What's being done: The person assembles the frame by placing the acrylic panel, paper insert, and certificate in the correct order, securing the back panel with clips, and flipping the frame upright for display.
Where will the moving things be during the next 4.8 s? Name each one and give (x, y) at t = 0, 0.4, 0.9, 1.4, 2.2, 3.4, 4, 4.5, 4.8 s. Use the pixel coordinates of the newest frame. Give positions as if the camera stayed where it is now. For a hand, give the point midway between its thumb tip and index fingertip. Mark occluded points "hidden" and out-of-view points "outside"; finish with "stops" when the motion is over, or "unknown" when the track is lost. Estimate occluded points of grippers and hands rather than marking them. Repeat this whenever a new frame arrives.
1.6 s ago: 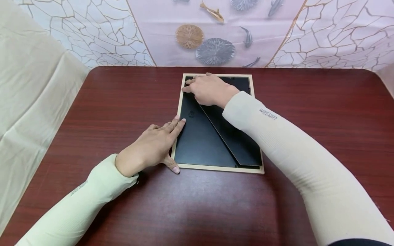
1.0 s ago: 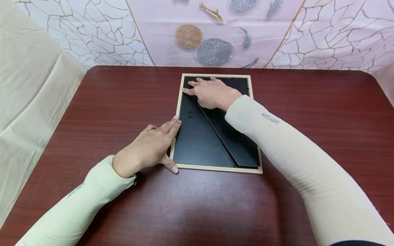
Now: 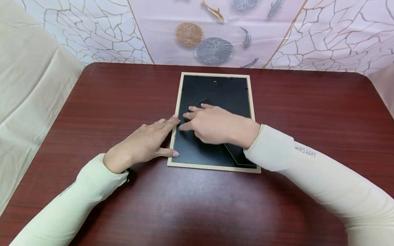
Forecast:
left hand: (183, 136) (183, 136) (183, 136) (183, 136) (182, 136) (189, 157) (189, 153) (186, 153) (182, 154)
right hand: (191, 129) (184, 137) (184, 137) (188, 137) (192, 140) (240, 86) (235, 84) (238, 88) (243, 92)

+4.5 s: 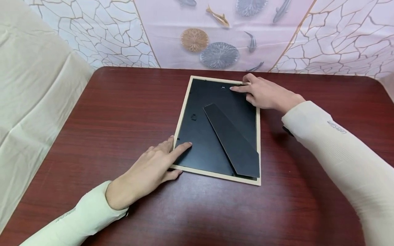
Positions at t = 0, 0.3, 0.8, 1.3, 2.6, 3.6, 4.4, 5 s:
wooden picture frame with black back: (219, 126) (221, 128) (225, 129) (221, 121) (248, 112) (252, 98) (249, 94) (252, 94)
left hand: (190, 156) (186, 156) (189, 150) (181, 127) (195, 128) (186, 99) (182, 93) (205, 105)
right hand: (243, 91) (248, 95) (264, 101) (270, 106) (240, 141) (243, 141) (244, 141) (325, 97)

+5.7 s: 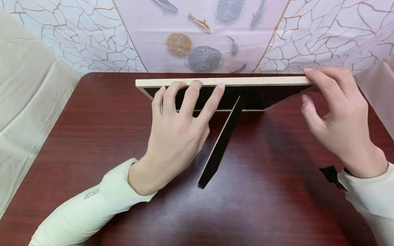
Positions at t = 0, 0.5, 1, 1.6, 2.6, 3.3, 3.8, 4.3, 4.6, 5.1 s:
wooden picture frame with black back: (222, 94) (222, 92) (228, 89) (230, 96) (229, 96) (226, 105) (225, 98) (219, 93) (219, 91) (218, 88)
left hand: (213, 99) (200, 89) (203, 76) (214, 81) (239, 140) (189, 117) (165, 89) (158, 87) (159, 90) (159, 87)
right hand: (309, 82) (301, 107) (269, 133) (245, 125) (225, 46) (261, 52) (278, 63) (284, 77) (290, 79) (287, 75)

